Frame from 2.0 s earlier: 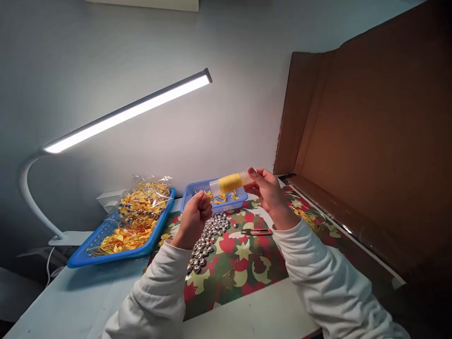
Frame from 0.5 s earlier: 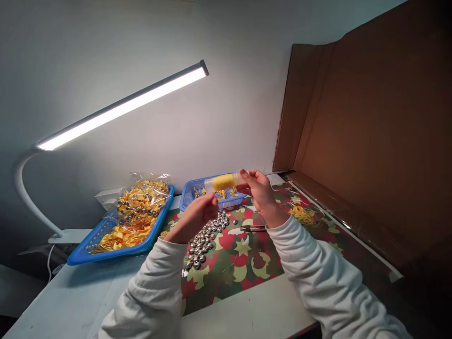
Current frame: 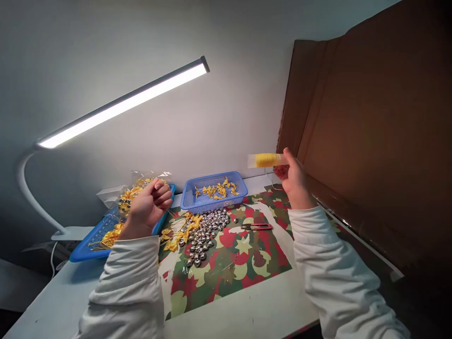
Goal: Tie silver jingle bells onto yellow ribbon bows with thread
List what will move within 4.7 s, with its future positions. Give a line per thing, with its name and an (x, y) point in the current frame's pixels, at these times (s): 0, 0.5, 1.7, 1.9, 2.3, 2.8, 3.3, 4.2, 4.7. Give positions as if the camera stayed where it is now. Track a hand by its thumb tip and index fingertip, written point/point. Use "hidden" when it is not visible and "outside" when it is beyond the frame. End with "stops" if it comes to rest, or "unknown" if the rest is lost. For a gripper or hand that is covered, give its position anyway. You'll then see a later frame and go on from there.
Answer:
yellow thread spool: (266, 160) (312, 150) (213, 188) (200, 178) (196, 178) (208, 183) (214, 185) (212, 184) (219, 188)
red thread snips: (258, 227) (258, 227) (258, 227) (250, 226) (252, 216) (224, 196) (220, 197) (248, 180) (257, 175)
left hand: (162, 180)/(156, 191) (172, 195)/(160, 202) (205, 192)/(199, 185) (194, 184)/(185, 177) (188, 181)/(183, 176) (198, 184)/(196, 181) (204, 186)/(201, 183) (203, 186)/(200, 181) (213, 201)/(206, 183)
right hand: (284, 145)/(285, 158) (334, 144)/(332, 150) (250, 222)/(250, 204) (254, 236)/(258, 222) (259, 225)/(261, 217) (221, 194)/(228, 207) (220, 195)/(229, 207) (237, 194)/(246, 190) (241, 191)/(236, 177)

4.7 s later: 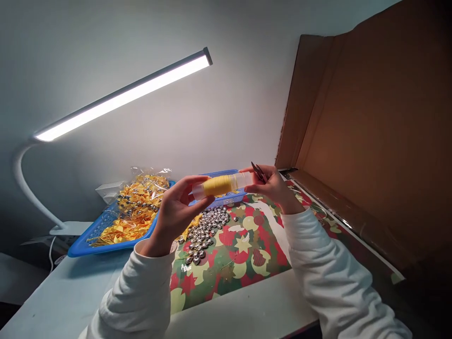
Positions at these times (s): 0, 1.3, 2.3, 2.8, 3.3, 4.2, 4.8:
yellow thread spool: (220, 186) (222, 189) (329, 180) stops
red thread snips: (259, 173) (259, 174) (336, 167) (331, 168) (312, 181) (274, 206) (278, 217)
left hand: (213, 198)/(207, 180) (206, 196)/(201, 180) (227, 236)/(236, 197) (223, 234)/(230, 202) (212, 233)/(210, 224) (191, 192)/(187, 205) (191, 234)/(183, 242)
right hand: (242, 189)/(237, 175) (243, 187)/(239, 175) (327, 172)/(336, 174) (323, 172)/(333, 175) unknown

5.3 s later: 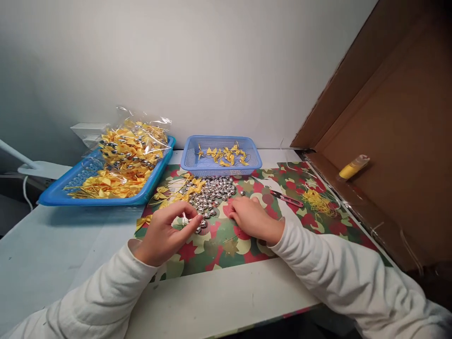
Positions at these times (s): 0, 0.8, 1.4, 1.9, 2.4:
right hand: (234, 211)/(235, 217) (146, 304)/(139, 228) (189, 118)/(207, 139) (195, 73)/(216, 99) (87, 6)/(129, 56)

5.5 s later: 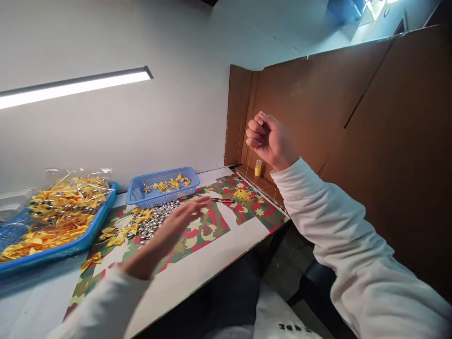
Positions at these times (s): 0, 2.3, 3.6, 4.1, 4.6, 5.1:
left hand: (196, 205)/(201, 203) (6, 222)/outside (168, 236)/(157, 259) (162, 233)/(173, 225) (175, 240)/(165, 263) (156, 232)/(151, 258)
right hand: (254, 105)/(266, 124) (230, 247)/(225, 232) (190, 206)/(201, 220) (191, 212)/(201, 226) (184, 218)/(194, 231) (184, 220)/(194, 234)

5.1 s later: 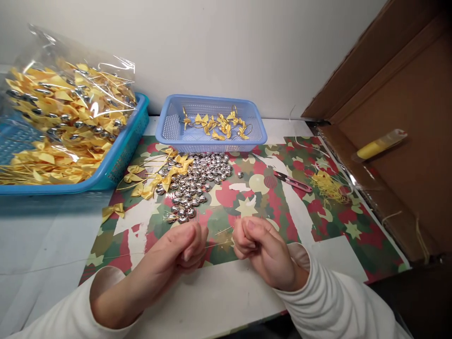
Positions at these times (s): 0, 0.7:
left hand: (194, 225)/(182, 261) (219, 252)/(194, 274)
right hand: (245, 221)/(256, 248) (239, 230)/(251, 257)

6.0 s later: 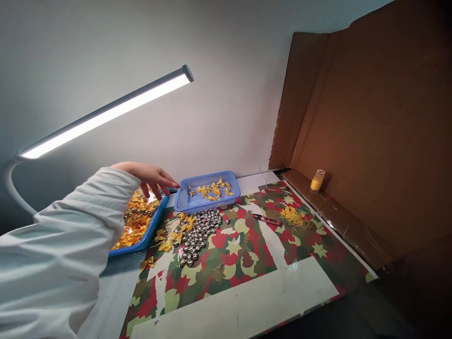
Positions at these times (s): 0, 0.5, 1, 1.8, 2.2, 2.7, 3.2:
left hand: (181, 186)/(180, 191) (286, 183)/(278, 154) (223, 143)/(212, 179) (193, 157)/(201, 146) (184, 134)/(214, 147) (199, 180)/(222, 161) (183, 177)/(209, 179)

